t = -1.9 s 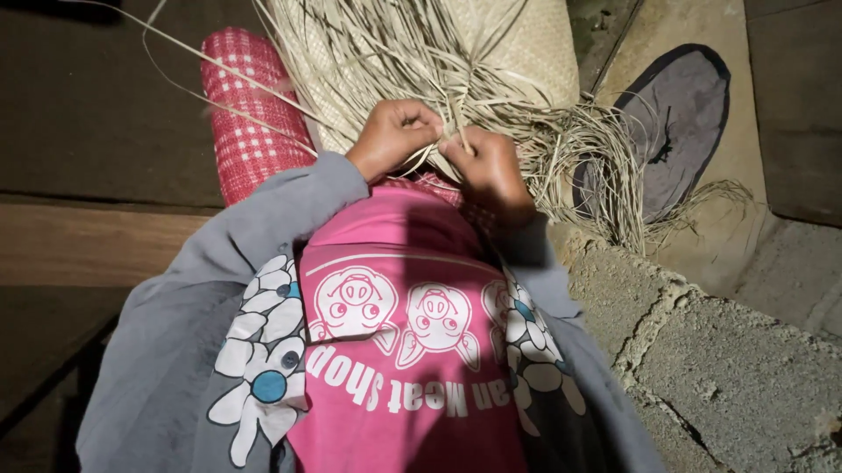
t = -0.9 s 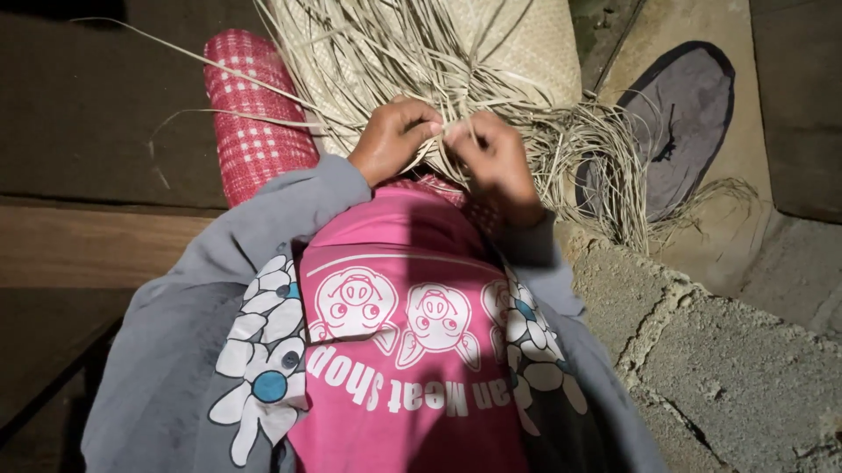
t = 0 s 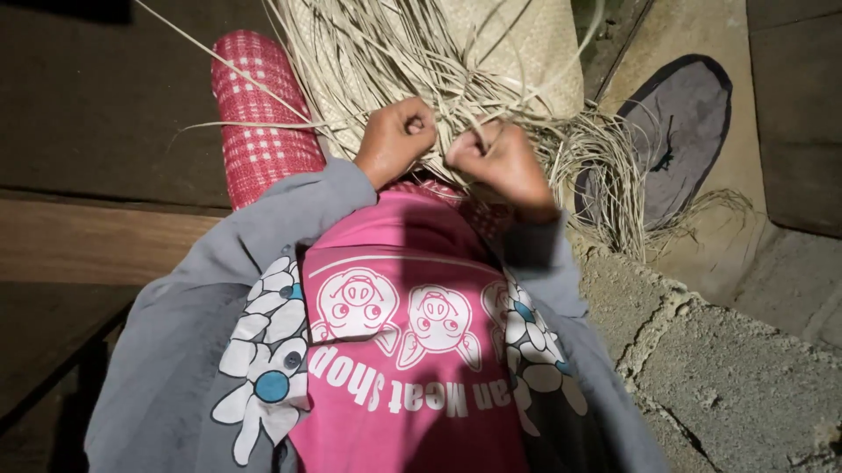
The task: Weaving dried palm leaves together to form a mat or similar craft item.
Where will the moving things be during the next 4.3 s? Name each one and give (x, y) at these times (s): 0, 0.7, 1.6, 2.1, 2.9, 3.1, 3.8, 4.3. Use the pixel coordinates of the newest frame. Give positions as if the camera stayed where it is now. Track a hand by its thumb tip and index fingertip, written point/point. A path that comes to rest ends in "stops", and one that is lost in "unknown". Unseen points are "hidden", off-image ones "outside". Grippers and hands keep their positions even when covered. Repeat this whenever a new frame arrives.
left hand: (433, 135)/(434, 127) (440, 127)/(441, 125) (442, 132)/(435, 137) (443, 131)/(446, 123) (440, 133)/(442, 128) (441, 131)/(436, 128) (448, 148)/(441, 145) (438, 140)/(429, 144)
right hand: (449, 154)/(453, 155) (455, 144)/(465, 145) (439, 129)/(448, 115) (439, 118)/(450, 108) (477, 148)/(493, 139) (454, 147)/(459, 158) (457, 122)/(453, 134) (437, 113)/(446, 117)

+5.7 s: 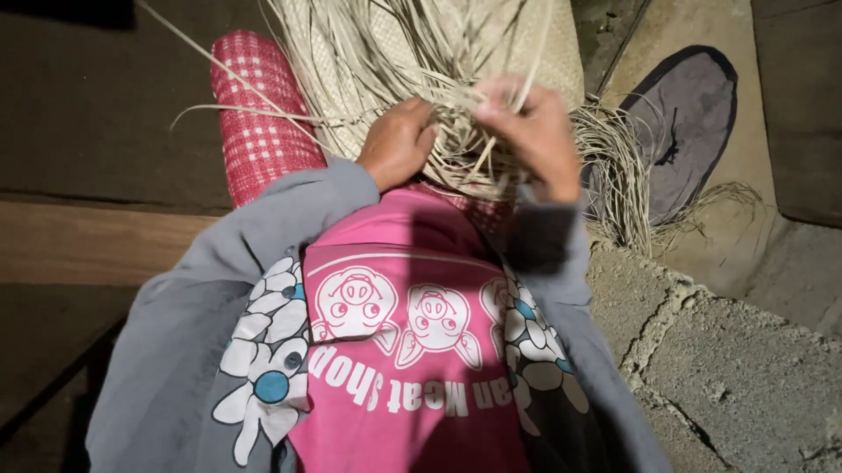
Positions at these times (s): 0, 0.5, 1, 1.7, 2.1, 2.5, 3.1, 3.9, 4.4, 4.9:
partly woven palm-leaf piece with loose strands: (441, 84) (447, 86) (449, 83) (443, 85) (445, 87) (437, 88) (422, 83) (427, 81) (438, 82) (448, 84)
left hand: (430, 127)/(436, 125) (435, 108)/(429, 119) unknown
right hand: (474, 105)/(479, 92) (435, 160)/(447, 154) (454, 163)/(450, 164) (433, 158)/(447, 171) (436, 163)/(445, 173) (461, 118)/(454, 108) (428, 98)/(415, 105) (430, 83)/(426, 68) (458, 71)/(453, 65) (352, 212)/(329, 203)

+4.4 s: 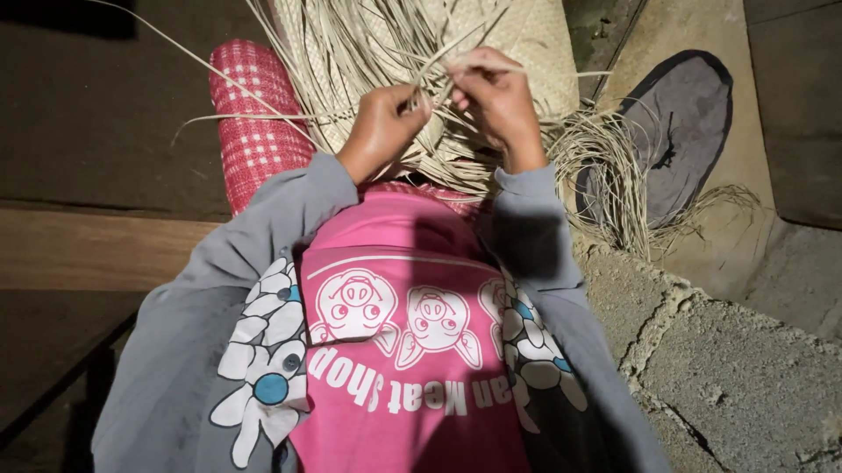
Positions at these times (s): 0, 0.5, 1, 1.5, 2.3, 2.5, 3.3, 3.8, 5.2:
partly woven palm-leaf piece with loose strands: (435, 87) (445, 88) (421, 83) (418, 74) (419, 75) (422, 73) (427, 79) (430, 87) (438, 89)
left hand: (430, 108)/(426, 104) (430, 89)/(393, 112) (418, 178)/(388, 187) (397, 112)/(407, 114) (200, 17)/outside (422, 105)/(421, 102) (114, 30)/(107, 31) (422, 206)/(434, 205) (413, 115)/(409, 93)
right hand: (454, 77)/(450, 71) (349, 213)/(326, 204) (431, 105)/(433, 103) (424, 109)/(434, 111) (441, 111)/(452, 110) (441, 109)/(444, 109) (452, 120)/(452, 116) (433, 180)/(453, 154) (402, 160)/(426, 159)

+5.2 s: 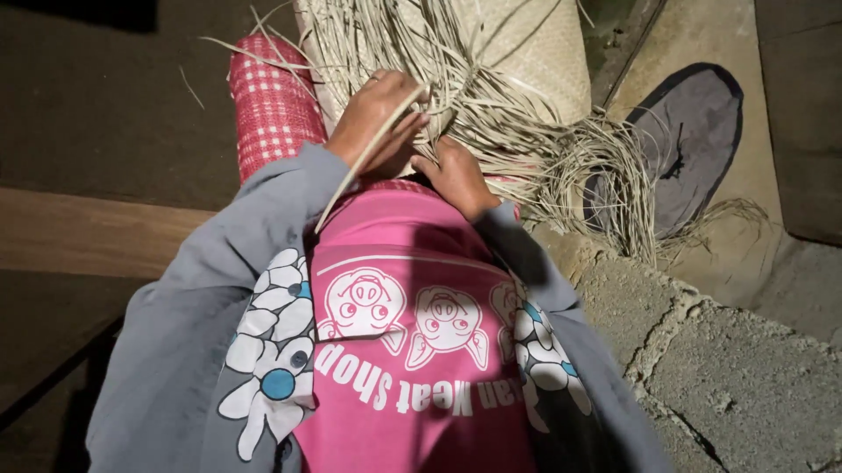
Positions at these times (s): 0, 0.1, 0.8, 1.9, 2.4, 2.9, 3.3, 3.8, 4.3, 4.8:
left hand: (427, 114)/(425, 91) (426, 106)/(424, 97) (435, 122)/(434, 120) (437, 136)/(442, 129) (438, 135)/(444, 132) (436, 140)/(441, 137) (434, 136)/(440, 133) (437, 133)/(439, 127) (436, 129)/(442, 125) (418, 117)/(429, 120)
right hand: (413, 159)/(437, 159) (413, 162)/(438, 157) (453, 117)/(455, 108) (455, 130)/(457, 132) (438, 157)/(448, 156) (451, 143)/(446, 148) (445, 137)/(442, 135) (442, 115)/(440, 109) (439, 120)/(437, 117) (449, 109)/(451, 110)

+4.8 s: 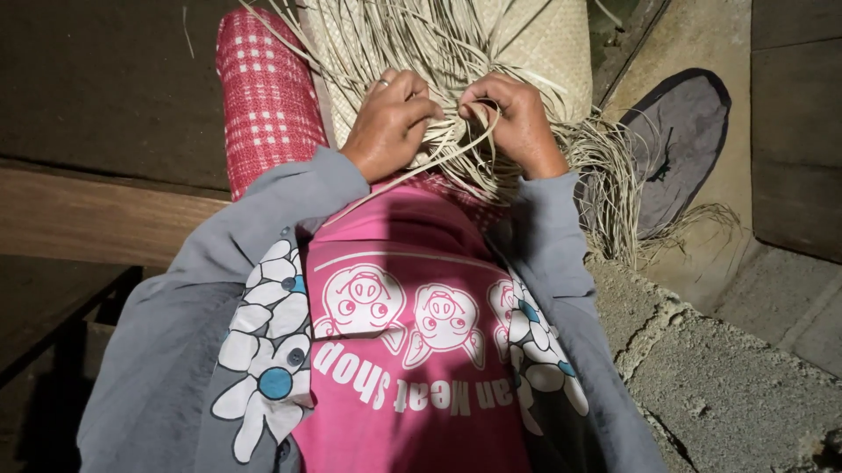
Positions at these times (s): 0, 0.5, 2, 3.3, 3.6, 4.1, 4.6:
left hand: (426, 113)/(437, 117) (446, 113)/(444, 120) (443, 116)/(449, 116) (442, 121)/(444, 116) (444, 127)/(444, 124) stops
right hand: (459, 107)/(462, 109) (451, 111)/(456, 102) (489, 116)/(497, 112) (457, 130)/(464, 96) (453, 138)/(450, 132) (450, 134)/(453, 128) (454, 143)/(452, 138)

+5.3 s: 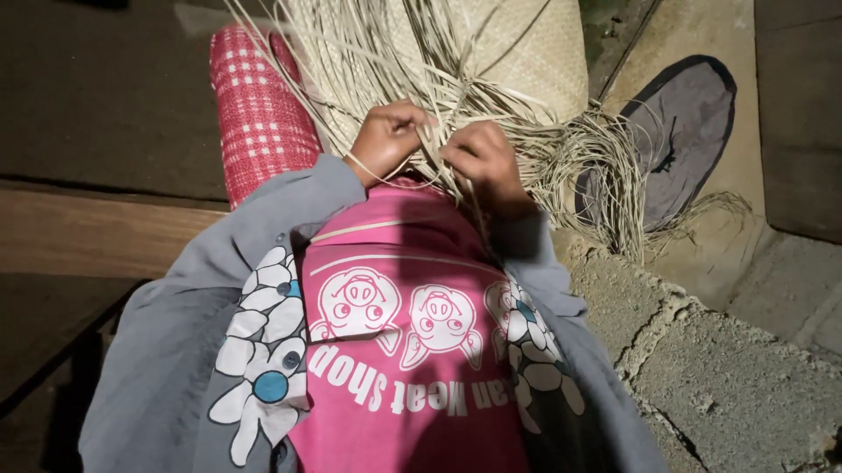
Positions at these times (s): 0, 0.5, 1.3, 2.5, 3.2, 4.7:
left hand: (432, 131)/(431, 130) (426, 138)/(436, 130) (434, 131)/(440, 122) (427, 95)/(439, 80) (432, 97)/(418, 110) outside
right hand: (444, 153)/(442, 154) (449, 145)/(441, 132) (449, 139)/(450, 137) (485, 183)/(469, 171) (459, 175)/(452, 124) (463, 157)/(458, 143)

